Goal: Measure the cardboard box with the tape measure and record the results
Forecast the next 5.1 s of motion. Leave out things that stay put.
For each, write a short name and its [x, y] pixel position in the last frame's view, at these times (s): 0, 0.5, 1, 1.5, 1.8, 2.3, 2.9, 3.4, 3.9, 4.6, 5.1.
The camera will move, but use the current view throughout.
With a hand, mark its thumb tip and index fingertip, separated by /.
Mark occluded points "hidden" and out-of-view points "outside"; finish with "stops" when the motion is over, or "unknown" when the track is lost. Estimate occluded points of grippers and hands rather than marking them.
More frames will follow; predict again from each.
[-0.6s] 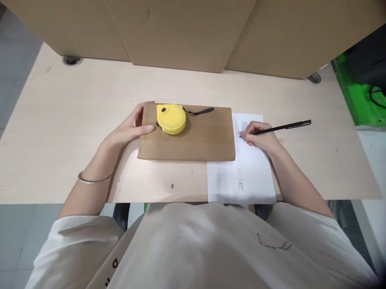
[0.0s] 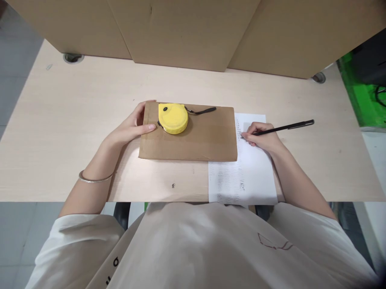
black pen: [279, 128] [279, 128] [278, 135] [276, 133] [276, 132] [276, 132] [275, 132] [276, 131] [277, 131] [271, 115] [249, 125]
right hand: [233, 134]/[252, 138] [233, 134]/[253, 138] [232, 138]/[250, 139] [232, 139]/[249, 142] [233, 139]/[251, 141] [232, 139]/[250, 141] [232, 138]/[250, 142] [232, 139]/[250, 141] [232, 139]/[251, 142] [242, 126]/[260, 139] [239, 131]/[254, 141]

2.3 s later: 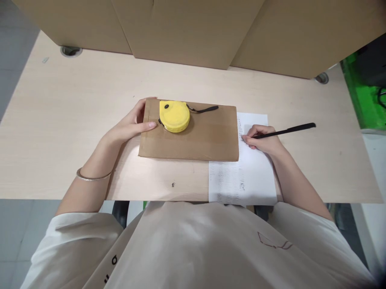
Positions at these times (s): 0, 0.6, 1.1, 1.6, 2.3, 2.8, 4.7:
small brown cardboard box: [189, 131] [189, 131] [190, 131] [189, 131] [189, 131] [190, 130] [185, 112]
yellow tape measure: [175, 116] [175, 116] [175, 116] [175, 116] [175, 116] [175, 116] [251, 46]
black pen: [279, 132] [279, 132] [280, 132] [280, 131] [275, 115] [250, 125] [253, 130]
left hand: [156, 127]/[158, 101] [157, 127]/[158, 100] [157, 127]/[158, 100] [157, 127]/[158, 101] [157, 127]/[158, 101] [157, 127]/[159, 101] [180, 189]/[168, 122]
right hand: [233, 139]/[251, 141] [234, 138]/[251, 141] [233, 138]/[251, 141] [233, 139]/[252, 142] [244, 126]/[261, 139] [240, 131]/[255, 141] outside/[230, 49]

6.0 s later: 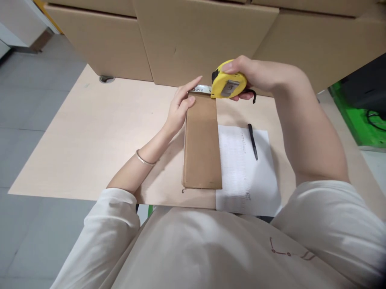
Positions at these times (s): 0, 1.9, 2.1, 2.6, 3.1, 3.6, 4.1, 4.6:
small brown cardboard box: [202, 142] [173, 138] [193, 137] [201, 154] [202, 158] stops
yellow tape measure: [229, 81] [231, 89] [247, 92] [227, 117] [186, 111] [210, 112] [225, 112] [242, 117]
left hand: [194, 98]/[200, 81] [175, 105]/[166, 82] [175, 104]/[174, 92] [183, 128]/[183, 118] [194, 126]/[192, 117] [189, 120]/[187, 113] [186, 111]/[187, 116] [186, 112]/[187, 116]
right hand: [212, 57]/[225, 89] [228, 82]/[229, 95] [240, 84]/[238, 101] [215, 111]/[223, 118] [169, 104]/[183, 113] [194, 106]/[209, 113] [213, 107]/[223, 115] [232, 110]/[236, 118]

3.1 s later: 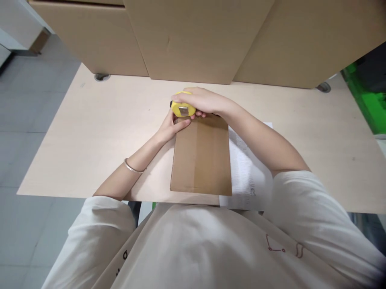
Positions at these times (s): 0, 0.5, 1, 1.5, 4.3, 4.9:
small brown cardboard box: [201, 153] [202, 154] [202, 153] [202, 153] [198, 144] [198, 141]
yellow tape measure: [183, 105] [207, 105] [224, 105] [243, 108] [162, 111] [192, 110]
left hand: [191, 121]/[190, 111] [187, 114]/[185, 108] [182, 106]/[185, 111] [182, 106]/[185, 110] [175, 129]/[173, 122] [161, 109]/[168, 115]
right hand: [164, 99]/[180, 108] [190, 100]/[206, 106] [211, 100]/[222, 107] [232, 102]/[237, 110] [141, 110]/[165, 109] [173, 108]/[191, 109]

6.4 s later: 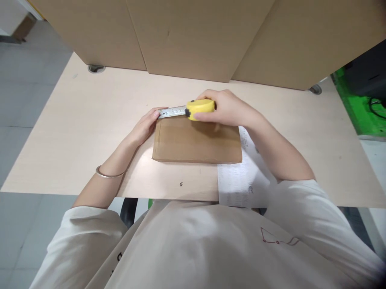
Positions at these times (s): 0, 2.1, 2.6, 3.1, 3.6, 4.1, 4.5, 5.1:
small brown cardboard box: [197, 139] [175, 141] stops
yellow tape measure: [201, 109] [176, 117] stops
black pen: hidden [345, 109] [280, 124] [280, 113] [266, 114] stops
white printed paper sheet: [248, 168] [284, 162] [231, 151] [226, 144] [224, 140] stops
left hand: [160, 110]/[167, 109] [178, 123]/[170, 94] [234, 163]/[231, 141] [233, 159]/[225, 136] [232, 160]/[228, 137] [230, 159]/[230, 142] stops
right hand: [190, 118]/[196, 108] [281, 111]/[290, 126] [263, 111]/[267, 123] [226, 115]/[245, 115] [216, 130]/[232, 126] [216, 129]/[231, 129] [218, 129]/[233, 128] [219, 130]/[233, 128]

